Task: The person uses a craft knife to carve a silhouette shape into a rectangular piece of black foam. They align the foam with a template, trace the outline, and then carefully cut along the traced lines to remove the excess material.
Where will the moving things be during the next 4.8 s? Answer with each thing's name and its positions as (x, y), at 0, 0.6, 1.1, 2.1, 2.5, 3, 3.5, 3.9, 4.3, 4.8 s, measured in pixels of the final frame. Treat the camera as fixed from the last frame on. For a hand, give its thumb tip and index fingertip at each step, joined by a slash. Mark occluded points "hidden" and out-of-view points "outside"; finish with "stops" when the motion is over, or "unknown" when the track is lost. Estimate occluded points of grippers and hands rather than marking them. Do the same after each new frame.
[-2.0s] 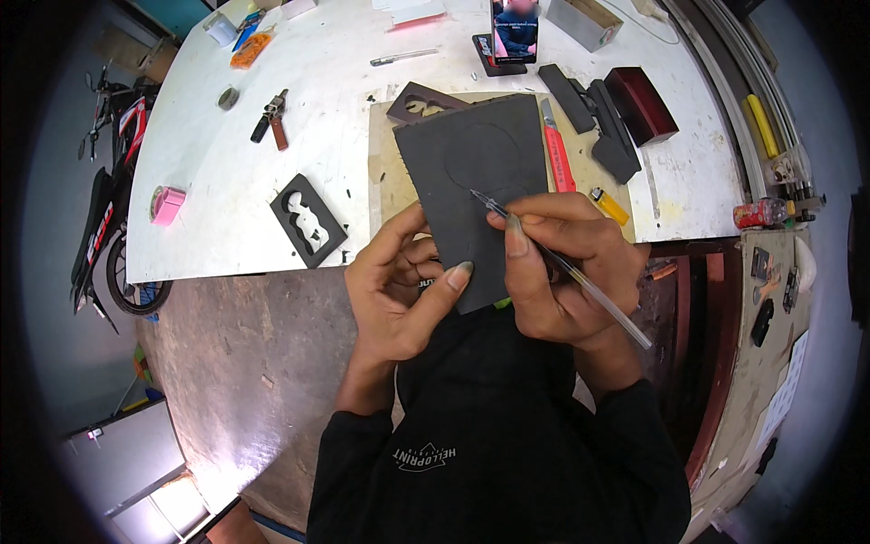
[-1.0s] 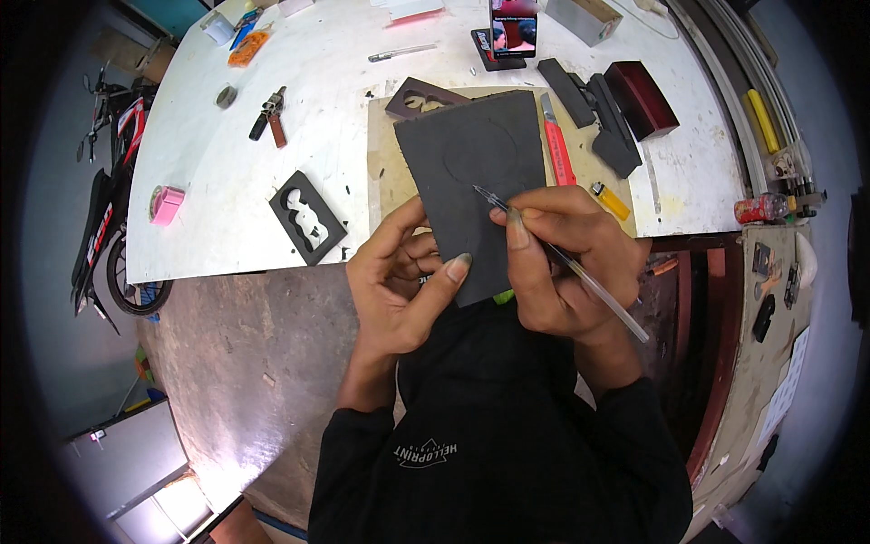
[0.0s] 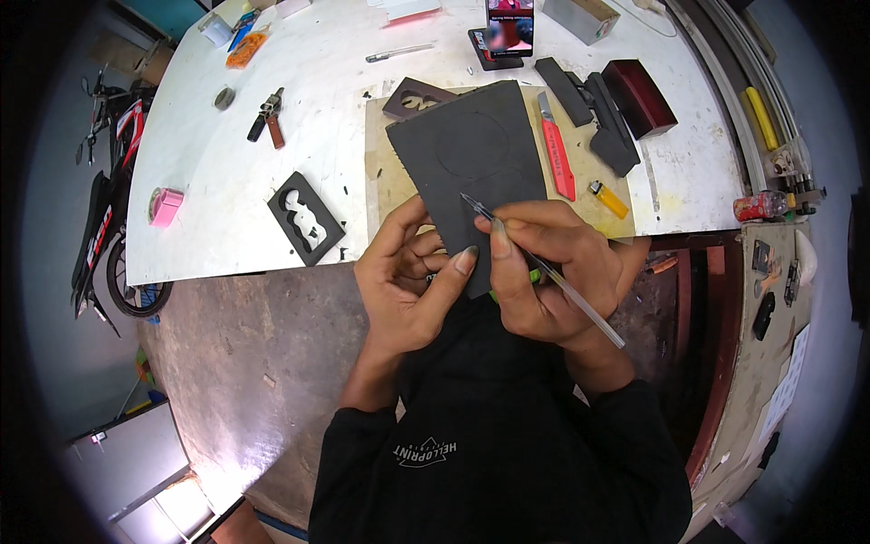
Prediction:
black rectangular foam block: (474, 178) (472, 177) (470, 177) (463, 176) (461, 175) (458, 176) (455, 176) stops
clear ballpoint pen: (544, 267) (540, 264) (549, 263) (564, 255) (562, 258) (569, 256) (566, 256) (570, 265) (564, 256) (565, 258)
right hand: (495, 233)/(513, 224) (493, 230)/(511, 220) (499, 226)/(521, 214) (513, 217)/(536, 209) (519, 216)/(543, 211) stops

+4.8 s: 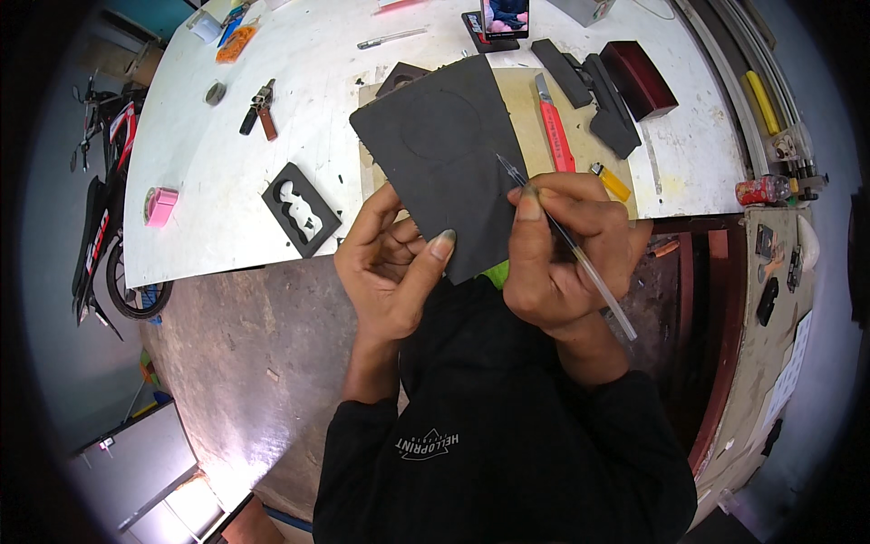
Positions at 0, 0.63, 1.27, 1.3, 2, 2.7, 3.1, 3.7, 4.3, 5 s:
black rectangular foam block: (446, 158) (450, 156) (449, 155) (448, 155) (434, 160) (403, 174) (423, 173) (443, 171) (457, 174) (455, 172)
clear ballpoint pen: (570, 242) (547, 243) (513, 257) (514, 257) (575, 267) (575, 211) (600, 174) (572, 242) (527, 269) (541, 257)
left hand: (440, 237)/(410, 169) (447, 237)/(412, 167) (445, 238)/(409, 165) (445, 238)/(408, 165) (430, 231)/(394, 166) (431, 228)/(374, 174) (352, 214)/(327, 172) (412, 217)/(375, 181) (428, 230)/(382, 197) (427, 229)/(380, 198)
right hand: (522, 192)/(546, 191) (499, 197)/(522, 191) (469, 217)/(490, 213) (469, 218)/(490, 213) (535, 241)/(559, 220) (506, 194)/(525, 143) (535, 161)/(553, 107) (520, 218)/(544, 156) (461, 235)/(477, 205) (483, 212)/(519, 187)

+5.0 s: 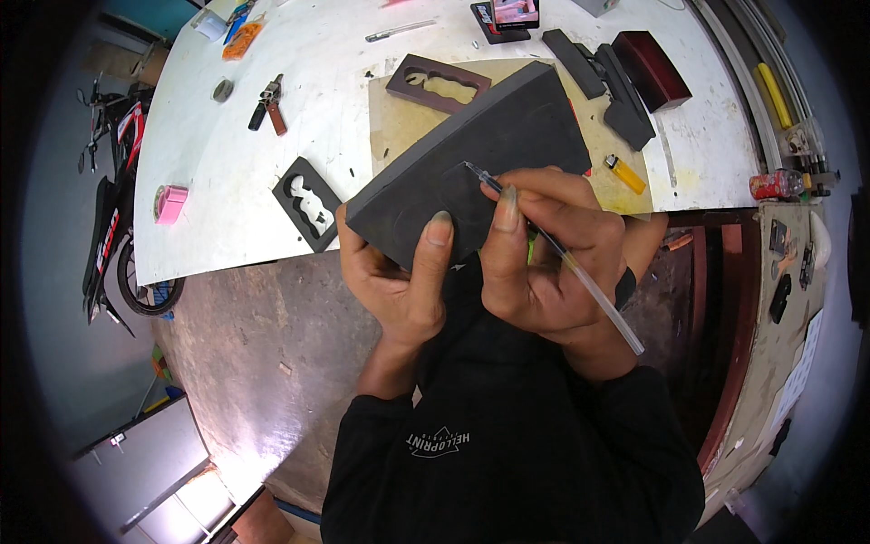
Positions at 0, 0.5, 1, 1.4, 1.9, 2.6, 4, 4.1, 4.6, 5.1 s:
clear ballpoint pen: (559, 253) (577, 239) (585, 231) (591, 229) (601, 221) (610, 211) (669, 214) (653, 211) (624, 203) (630, 194)
left hand: (441, 223)/(392, 192) (440, 221)/(397, 193) (442, 221)/(396, 190) (440, 224)/(397, 195) (440, 224)/(398, 197) (440, 224)/(397, 196) (409, 221)/(382, 192) (407, 221)/(383, 191) (424, 228)/(384, 195) (429, 225)/(388, 195)
right hand: (499, 206)/(536, 180) (514, 192)/(553, 179) (523, 180)/(563, 176) (533, 176)/(568, 172) (547, 167)/(578, 160) (556, 158)/(588, 149) (628, 174)/(655, 162) (608, 175)/(640, 159) (564, 158)/(598, 147) (573, 153)/(603, 142)

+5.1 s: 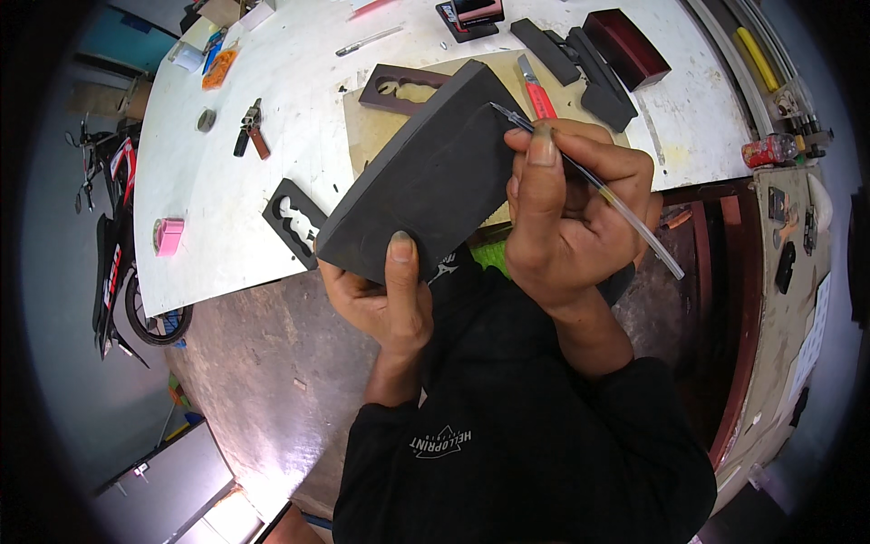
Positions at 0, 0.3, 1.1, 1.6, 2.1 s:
clear ballpoint pen: (594, 182) (606, 188) (597, 185) (598, 193) (663, 205)
left hand: (397, 238)/(357, 212) (392, 237)/(355, 208) (385, 244)/(348, 211) (380, 246)/(347, 210) (361, 233)/(348, 205)
right hand: (528, 147)/(558, 131) (537, 155)/(569, 135) (530, 149)/(559, 135) (533, 159)/(562, 146) (627, 175)/(649, 154)

